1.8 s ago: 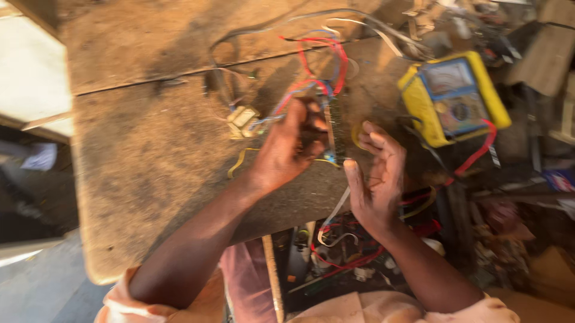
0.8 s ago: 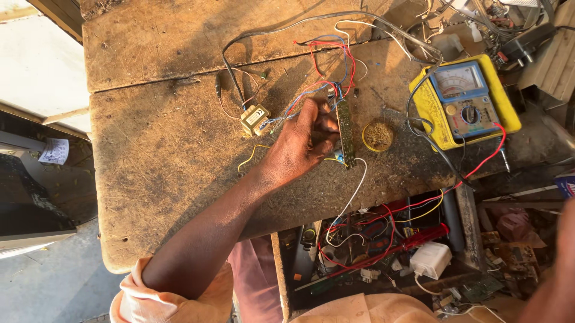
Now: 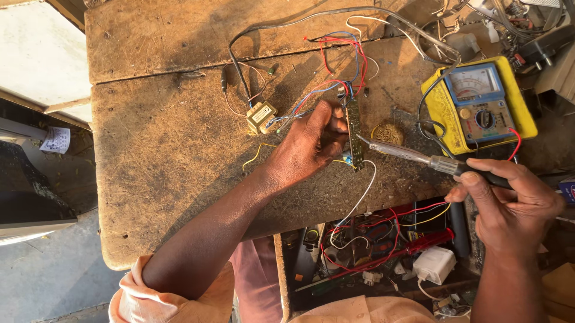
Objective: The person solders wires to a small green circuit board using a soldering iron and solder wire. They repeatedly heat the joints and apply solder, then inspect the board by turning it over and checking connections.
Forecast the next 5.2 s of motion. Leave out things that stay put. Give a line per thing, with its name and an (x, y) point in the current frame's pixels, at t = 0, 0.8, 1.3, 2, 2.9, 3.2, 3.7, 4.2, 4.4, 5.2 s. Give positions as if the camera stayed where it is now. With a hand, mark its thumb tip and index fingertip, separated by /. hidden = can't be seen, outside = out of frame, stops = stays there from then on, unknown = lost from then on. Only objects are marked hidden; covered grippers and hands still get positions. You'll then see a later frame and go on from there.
soldering iron with black handle: (442, 164) (439, 165) (438, 164) (440, 165) (433, 168) (434, 168) (433, 168) (434, 168) (433, 168) (424, 177)
right hand: (468, 173)/(470, 167) (463, 174)/(466, 169) (462, 174)/(465, 169) (464, 175)/(468, 169) (455, 179)/(461, 171) (457, 179)/(463, 174) (456, 180)/(462, 175) (455, 181)/(460, 170) (453, 183)/(458, 170) (435, 199)/(448, 183)

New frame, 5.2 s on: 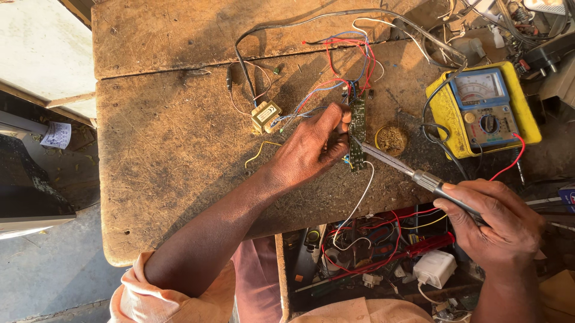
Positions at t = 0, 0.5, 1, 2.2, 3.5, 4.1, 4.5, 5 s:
small green circuit board with wires: (357, 131) (349, 129) (338, 126) (357, 141) (357, 144) (357, 145) (356, 133) (352, 125)
soldering iron with black handle: (427, 180) (490, 167) outside (563, 144) stops
tiny orange capacitor: hidden hidden hidden (364, 129) (365, 134) (368, 138) (398, 103) (378, 110)
left hand: (344, 144)/(344, 120) (332, 135)/(345, 112) (326, 134)/(343, 126) (363, 136)/(373, 126) (366, 139)/(378, 129) (365, 137)/(373, 130) (354, 117)/(355, 110) (343, 118)/(334, 120)
right hand: (437, 203)/(450, 187) (514, 188)/(526, 183) outside (374, 133)/(382, 124) (371, 136)/(379, 134) (375, 137)/(379, 134) (408, 108)/(409, 107) (394, 120)/(401, 105)

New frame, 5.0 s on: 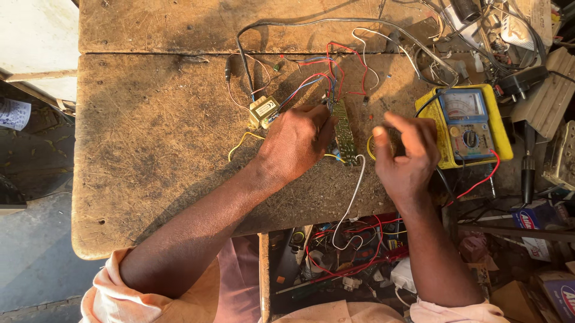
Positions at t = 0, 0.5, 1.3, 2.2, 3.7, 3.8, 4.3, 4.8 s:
small green circuit board with wires: (342, 130) (345, 130) (358, 130) (360, 133) (341, 143) (340, 152) (341, 158) (344, 163)
left hand: (333, 123)/(325, 124) (333, 121)/(335, 112) (344, 134)/(355, 116) (336, 142)/(348, 120) (253, 169)/(310, 164) (294, 134)/(313, 128) (340, 176)/(348, 157) (339, 186)/(351, 162)
right hand: (381, 129)/(389, 115) (337, 157)/(357, 129) (353, 149)/(369, 125) (371, 143)/(374, 127) (351, 149)/(359, 142) (352, 151)/(357, 148) (359, 154)/(357, 162) (365, 154)/(362, 164)

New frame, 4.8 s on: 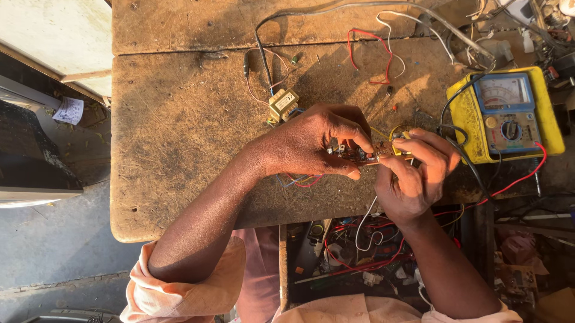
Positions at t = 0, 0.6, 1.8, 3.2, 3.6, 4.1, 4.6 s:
small green circuit board with wires: (367, 156) (374, 157) (375, 156) (365, 150) (362, 140) (356, 141) (357, 135)
left hand: (360, 181)/(373, 155) (352, 156)/(372, 147) (358, 152)/(368, 145) (351, 145)/(360, 142) (338, 139)/(346, 137) (331, 144)/(340, 140) (343, 116)/(337, 130)
right hand: (390, 147)/(386, 158) (397, 147)/(397, 158) (404, 148)/(399, 160) (385, 147)/(391, 133) (367, 147)/(375, 118) (360, 152)/(367, 115) (363, 151)/(373, 109)

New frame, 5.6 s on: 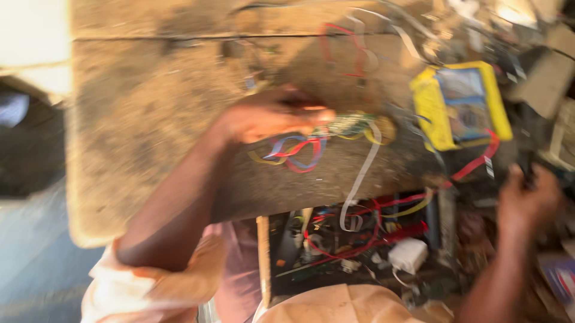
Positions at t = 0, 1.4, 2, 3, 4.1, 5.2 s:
soldering iron with black handle: (525, 161) (417, 169) (416, 169) (411, 179) (417, 180) (408, 181)
left hand: (322, 122)/(328, 115) (338, 118)/(328, 129) (339, 119)/(339, 121) (336, 124)/(338, 127) (328, 130)/(333, 123) (326, 131)/(331, 125)
right hand: (517, 168)/(535, 165) (436, 180)/(437, 176) (432, 178)/(435, 173) (424, 191)/(435, 185) (431, 191)/(439, 185) (417, 195)/(430, 187)

